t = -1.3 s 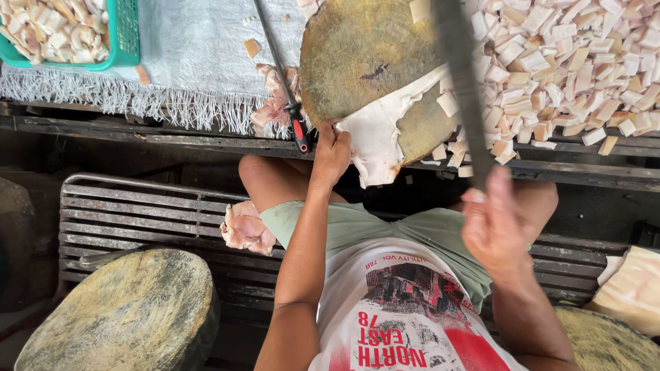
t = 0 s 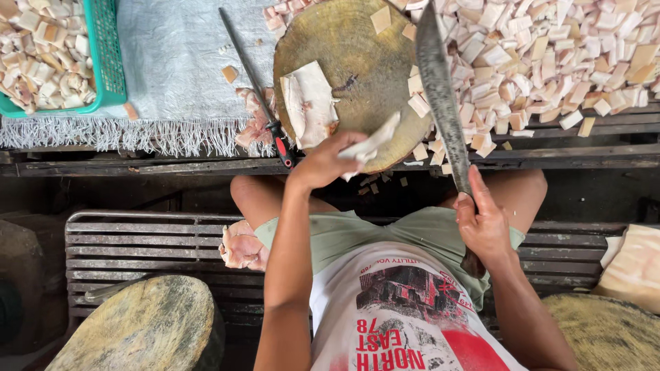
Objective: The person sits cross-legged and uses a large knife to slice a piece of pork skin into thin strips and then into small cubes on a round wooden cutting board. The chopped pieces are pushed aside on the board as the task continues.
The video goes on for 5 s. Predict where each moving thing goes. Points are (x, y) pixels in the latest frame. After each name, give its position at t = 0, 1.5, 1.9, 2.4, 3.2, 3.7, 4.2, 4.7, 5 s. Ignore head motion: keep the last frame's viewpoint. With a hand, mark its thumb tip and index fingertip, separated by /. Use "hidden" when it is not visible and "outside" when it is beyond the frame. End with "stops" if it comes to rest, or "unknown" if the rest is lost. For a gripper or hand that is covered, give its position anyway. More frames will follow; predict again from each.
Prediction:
large knife: (448, 129) (425, 139) (405, 151) (461, 114) (406, 138) (388, 149) (395, 171) (438, 123) (441, 121)
slab of pork skin: (309, 103) (309, 103) (309, 103) (309, 103) (309, 103) (309, 103) (315, 95) (356, 112) (376, 128)
ragged strip of pork skin: (371, 142) (375, 155) (376, 153) (386, 146) (380, 147) (377, 152) (386, 148) hidden hidden
left hand: (362, 164)/(364, 140) (363, 157)/(360, 141) (364, 156)/(357, 142) (375, 150)/(364, 141) (370, 146)/(365, 141) (370, 154)/(361, 144) (314, 107)/(282, 93) (332, 93)/(336, 81) (364, 120)/(332, 92)
right hand: (465, 199)/(476, 167) (453, 204)/(454, 171) (438, 208)/(439, 179) (460, 207)/(476, 183) (439, 204)/(436, 175) (432, 220)/(426, 186) (441, 236)/(435, 208) (469, 196)/(470, 163) (463, 197)/(472, 166)

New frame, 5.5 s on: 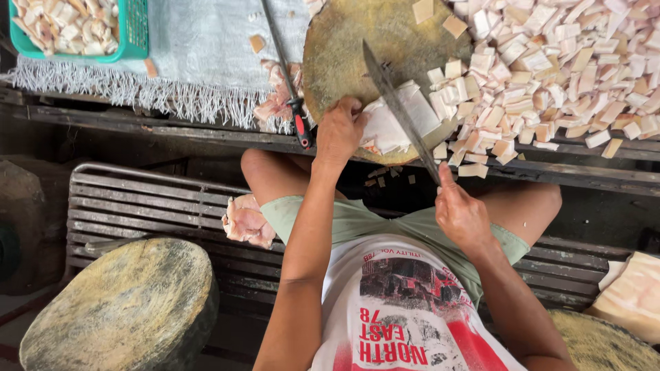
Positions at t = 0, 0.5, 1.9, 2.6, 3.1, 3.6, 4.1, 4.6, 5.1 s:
large knife: (409, 126) hidden (404, 133) (549, 111) (459, 116) (407, 139) (467, 121) (483, 114) (487, 114)
slab of pork skin: (397, 118) (400, 118) (427, 102) (427, 102) (427, 102) (427, 102) (427, 102) (427, 102) (423, 106)
left hand: (366, 115)/(357, 107) (363, 117)/(358, 106) (356, 135)/(346, 121) (351, 134)/(347, 128) (355, 133)/(347, 129) (357, 130)/(352, 126) (380, 139)/(402, 116) (361, 57)/(369, 17) (417, 79)/(416, 70)
right hand: (441, 194)/(443, 161) (444, 192)/(452, 160) (438, 210)/(437, 177) (490, 198)/(530, 195) (475, 202)/(487, 176) (441, 208)/(444, 175) (465, 191)/(482, 160) (472, 191)/(492, 161) (474, 192)/(495, 163)

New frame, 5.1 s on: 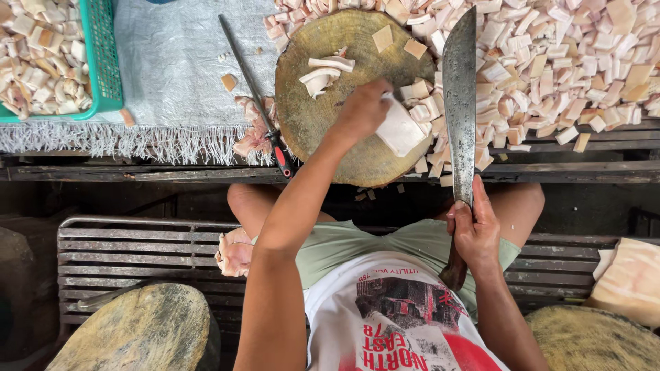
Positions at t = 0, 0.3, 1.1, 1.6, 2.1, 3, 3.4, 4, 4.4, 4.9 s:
large knife: (461, 129) (445, 135) (394, 137) (380, 147) (512, 131) (391, 118) (384, 164) (451, 128) (412, 137) (435, 119)
slab of pork skin: (399, 127) (372, 150) (368, 142) (374, 157) (371, 152) hidden hidden hidden hidden hidden
long strip of pork skin: hidden hidden hidden hidden hidden (349, 145) (344, 155) (308, 117) stops
short strip of pork skin: hidden hidden hidden hidden hidden (384, 136) (384, 136) (389, 141) (372, 152) (385, 146)
left hand: (390, 102)/(388, 93) (351, 143)/(348, 135) (352, 149)/(333, 125) (366, 159)/(350, 142) (337, 149)/(318, 141) (347, 144)/(334, 138) (339, 154)/(326, 149) (372, 142)/(393, 106) (364, 158)/(356, 147) (377, 151)/(377, 137)
right hand: (459, 205)/(475, 176) (453, 210)/(465, 179) (432, 213)/(429, 181) (424, 221)/(419, 189) (483, 235)/(508, 216) (425, 188)/(422, 151) (422, 233)/(418, 201) (466, 212)/(477, 182) (453, 210)/(450, 181) (466, 199)/(466, 162)

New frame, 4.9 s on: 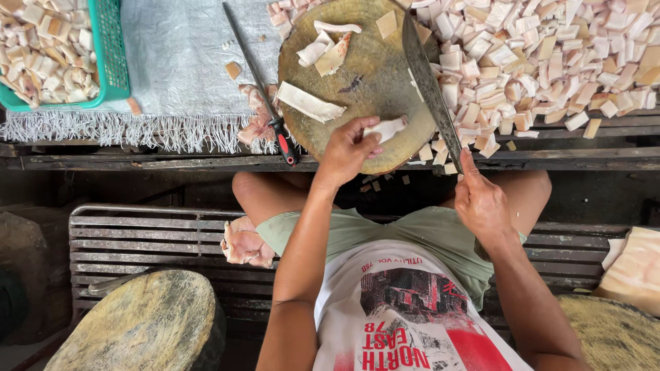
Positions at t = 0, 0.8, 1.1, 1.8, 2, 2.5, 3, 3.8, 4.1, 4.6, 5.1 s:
large knife: (435, 103) (437, 115) (447, 110) (397, 135) (443, 108) (416, 127) (419, 137) (388, 136) (466, 113) (431, 117) (408, 129)
long strip of pork skin: (309, 102) (309, 102) (309, 102) (309, 102) (309, 102) (313, 104) (327, 119) (368, 149) (378, 146) (373, 148) (369, 152)
short strip of pork skin: (385, 129) (375, 142) (389, 136) (384, 147) (384, 144) (386, 143) hidden hidden hidden hidden hidden
left hand: (377, 135)/(377, 122) (367, 152)/(365, 138) (380, 147)/(374, 134) (375, 146)/(370, 141) (376, 148)/(370, 141) (304, 124)/(309, 88) (314, 138)/(319, 114) (360, 153)/(359, 139) (373, 154)/(369, 137) (363, 165)/(357, 143) (366, 167)/(358, 150)
right hand: (465, 183)/(466, 146) (464, 205)/(474, 172) (459, 204)/(472, 187) (437, 214)/(434, 179) (464, 210)/(475, 181) (448, 213)/(451, 179) (452, 209)/(454, 178) (432, 213)/(428, 178) (475, 210)/(493, 181) (461, 207)/(470, 176) (450, 218)/(454, 185)

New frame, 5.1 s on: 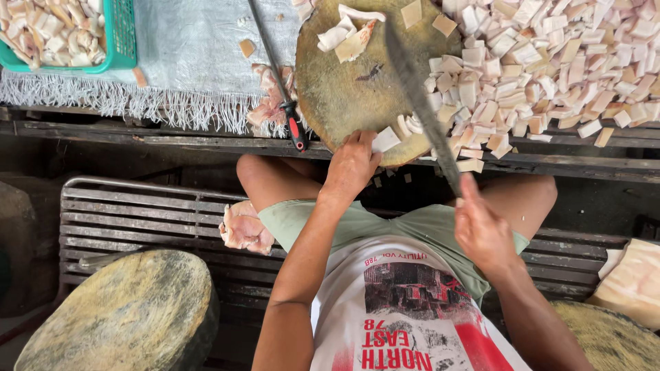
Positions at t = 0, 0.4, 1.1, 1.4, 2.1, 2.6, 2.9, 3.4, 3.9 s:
large knife: (427, 118) (394, 129) (435, 106) (442, 100) (457, 112) (519, 108) (428, 127) (404, 136) (405, 155)
pork skin scrap with reddish edge: (354, 42) (354, 42) (371, 29) (376, 29) (415, 111) (404, 133) (397, 135) (389, 140) hidden
left hand: (379, 155)/(373, 137) (366, 151)/(355, 131) (367, 56)/(357, 24) (363, 47)/(363, 44) (402, 119)/(405, 104) (379, 153)/(387, 134) (379, 154)/(384, 139) (376, 153)/(382, 143) (334, 28)/(341, 6)
right hand: (462, 213)/(470, 179) (440, 213)/(438, 180) (471, 187)/(474, 157) (470, 178)/(475, 146) (467, 185)/(481, 154) (506, 212)/(537, 191) (461, 212)/(464, 179) (449, 215)/(446, 179) (460, 220)/(451, 188)

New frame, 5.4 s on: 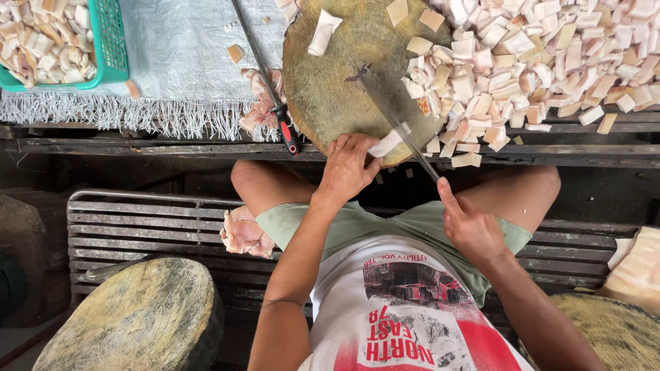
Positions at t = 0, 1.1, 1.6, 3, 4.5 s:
large knife: (404, 136) (396, 165) (432, 106) (401, 131) (388, 60)
folded pork skin scrap: (324, 32) (324, 32) (379, 104) (379, 145) hidden
left hand: (378, 161)/(375, 142) (333, 67)/(299, 40) (363, 122)/(367, 108) (364, 162)/(366, 151) (416, 118)/(422, 102)
right hand: (453, 218)/(446, 183) (451, 229)/(444, 199) (467, 188)/(469, 156) (445, 212)/(445, 181) (391, 130)/(396, 103)

